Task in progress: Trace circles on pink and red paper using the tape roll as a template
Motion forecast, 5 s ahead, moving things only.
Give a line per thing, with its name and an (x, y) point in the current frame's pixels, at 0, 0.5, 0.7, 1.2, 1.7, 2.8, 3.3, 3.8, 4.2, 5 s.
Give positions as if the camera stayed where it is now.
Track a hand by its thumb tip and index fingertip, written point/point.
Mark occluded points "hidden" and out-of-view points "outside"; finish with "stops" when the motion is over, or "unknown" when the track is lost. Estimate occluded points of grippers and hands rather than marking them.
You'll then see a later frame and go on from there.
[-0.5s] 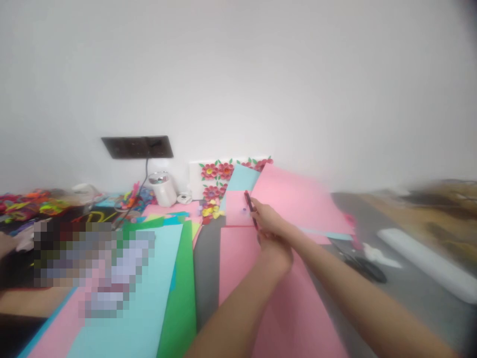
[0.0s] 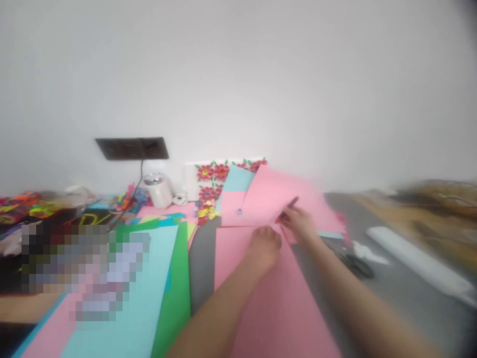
red and black pen: (287, 210) (291, 229) (290, 231) (290, 229) (290, 229) (290, 228) (254, 235) (238, 240) (239, 240) (268, 247)
thin tape roll ring: hidden (265, 249) (245, 271) (237, 284) stops
left hand: (271, 251)/(276, 243) (260, 263)/(268, 261) (239, 289)/(243, 287) (226, 302)/(229, 303) (224, 305)/(228, 276) (233, 300)/(245, 284) (234, 300)/(244, 283) (237, 300)/(242, 283) (239, 299)/(243, 282) (234, 295)/(245, 284)
right hand: (276, 209)/(275, 204) (284, 228)/(285, 228) (285, 226)/(285, 225) (287, 226)/(286, 225) (286, 225)/(286, 225) (286, 225)/(287, 224) (245, 234)/(254, 235) (233, 241)/(240, 237) (235, 242)/(241, 235) (261, 246)/(271, 240)

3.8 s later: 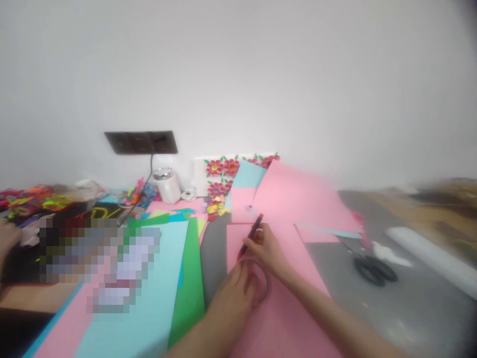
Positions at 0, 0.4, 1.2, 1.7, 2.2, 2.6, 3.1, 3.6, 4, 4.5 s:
red and black pen: (250, 237) (251, 236) (283, 244) (282, 247) (304, 274) (313, 315) (311, 356) (298, 353) (287, 351) (309, 344)
left hand: (249, 297)/(255, 280) (252, 295)/(256, 279) (248, 292)/(258, 280) (248, 293)/(261, 282) (252, 291)/(263, 282) (254, 295)/(263, 281) (256, 299)/(264, 281) (250, 294)/(262, 281) (249, 291)/(260, 281) (248, 292)/(259, 282)
right hand: (246, 238)/(252, 233) (247, 238)/(253, 231) (276, 244)/(286, 237) (275, 250)/(285, 240) (291, 275)/(296, 267) (293, 308)/(292, 301) (291, 337)/(289, 336) unknown

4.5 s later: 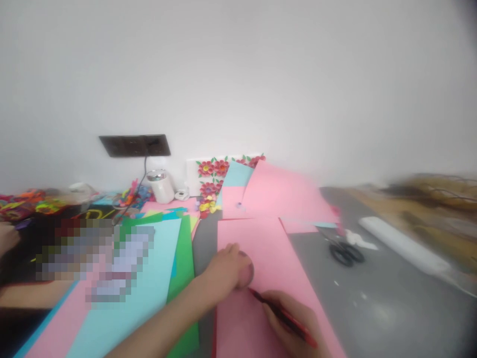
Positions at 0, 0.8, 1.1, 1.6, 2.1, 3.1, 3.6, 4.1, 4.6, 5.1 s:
red and black pen: (283, 315) (250, 328) (242, 326) (262, 329) (254, 223) (205, 263) (215, 233) (286, 229) (351, 293) (340, 289)
thin tape roll ring: (238, 270) (238, 270) (238, 270) (238, 271) (238, 272) (238, 272) (239, 272) (239, 270) (239, 267) (271, 265)
left hand: (236, 280)/(246, 271) (239, 289)/(248, 266) (240, 289)/(247, 266) (238, 282)/(246, 266) (241, 293)/(248, 269) (265, 262)/(259, 253) (252, 280)/(255, 268) (239, 278)/(248, 273) (237, 293)/(245, 254) (273, 291)/(262, 237)
right hand: (262, 306)/(260, 304) (239, 319)/(231, 305) (230, 313)/(222, 298) (252, 319)/(244, 308) (246, 227)/(246, 226) (212, 268)/(208, 269) (217, 239)/(217, 237) (277, 230)/(279, 237) (330, 286)/(317, 275) (316, 279)/(308, 268)

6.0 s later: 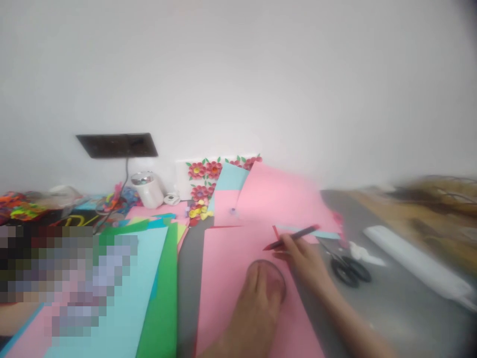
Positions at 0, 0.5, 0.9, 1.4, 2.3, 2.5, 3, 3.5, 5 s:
red and black pen: (291, 238) (275, 237) (271, 237) (266, 237) (307, 255) (305, 257) (321, 277) (338, 317) outside
left hand: (281, 307)/(282, 282) (273, 300)/(281, 281) (273, 298)/(282, 278) (274, 295)/(281, 277) (275, 292)/(278, 295) (268, 296)/(274, 298) (259, 297)/(267, 306) (264, 295)/(274, 297) (274, 302)/(277, 286)
right hand: (282, 233)/(276, 241) (268, 234)/(268, 240) (264, 234)/(264, 242) (261, 236)/(263, 245) (296, 253)/(296, 260) (294, 254)/(294, 262) (303, 271)/(303, 276) (319, 310)/(316, 311) (282, 357)/(273, 348)

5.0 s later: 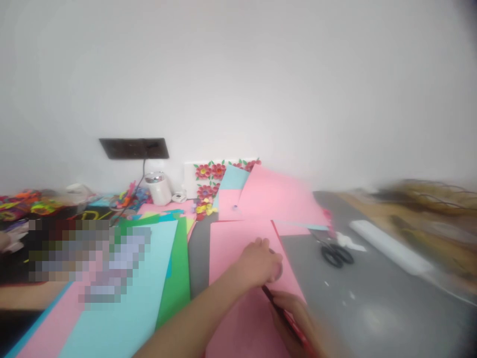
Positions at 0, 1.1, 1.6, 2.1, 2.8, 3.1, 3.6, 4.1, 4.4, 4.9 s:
red and black pen: (287, 318) (252, 224) (231, 256) (233, 249) (264, 224) (305, 243) (300, 329) (296, 311) (280, 313) (278, 312)
thin tape roll ring: (268, 266) hidden hidden hidden hidden (268, 266) (263, 266) (238, 311) (240, 326) (240, 328)
left hand: (272, 279)/(275, 267) (273, 269)/(279, 270) unknown
right hand: (279, 313)/(272, 305) (252, 231)/(249, 228) (240, 263)/(235, 265) (240, 255)/(240, 255) (264, 226)/(268, 228) (295, 241)/(298, 250) (295, 329)/(293, 342) (286, 308)/(283, 322) (270, 302)/(262, 308) (268, 302)/(261, 311)

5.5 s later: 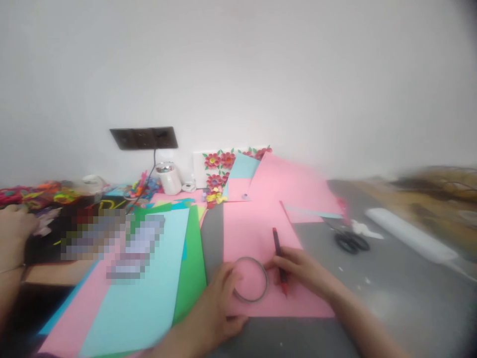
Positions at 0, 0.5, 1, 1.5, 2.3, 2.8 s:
red and black pen: (280, 262) (278, 261) (271, 228) (248, 234) (260, 234) (280, 240)
left hand: (238, 320)/(244, 278) (251, 304)/(253, 291) (252, 293)/(254, 279) (257, 299)/(254, 278) (255, 299)/(255, 277) (256, 293)/(257, 269)
right hand: (272, 258)/(268, 268) (269, 255)/(267, 266) (262, 227)/(263, 232) (241, 234)/(243, 238) (250, 235)/(254, 240) (271, 239)/(275, 239)

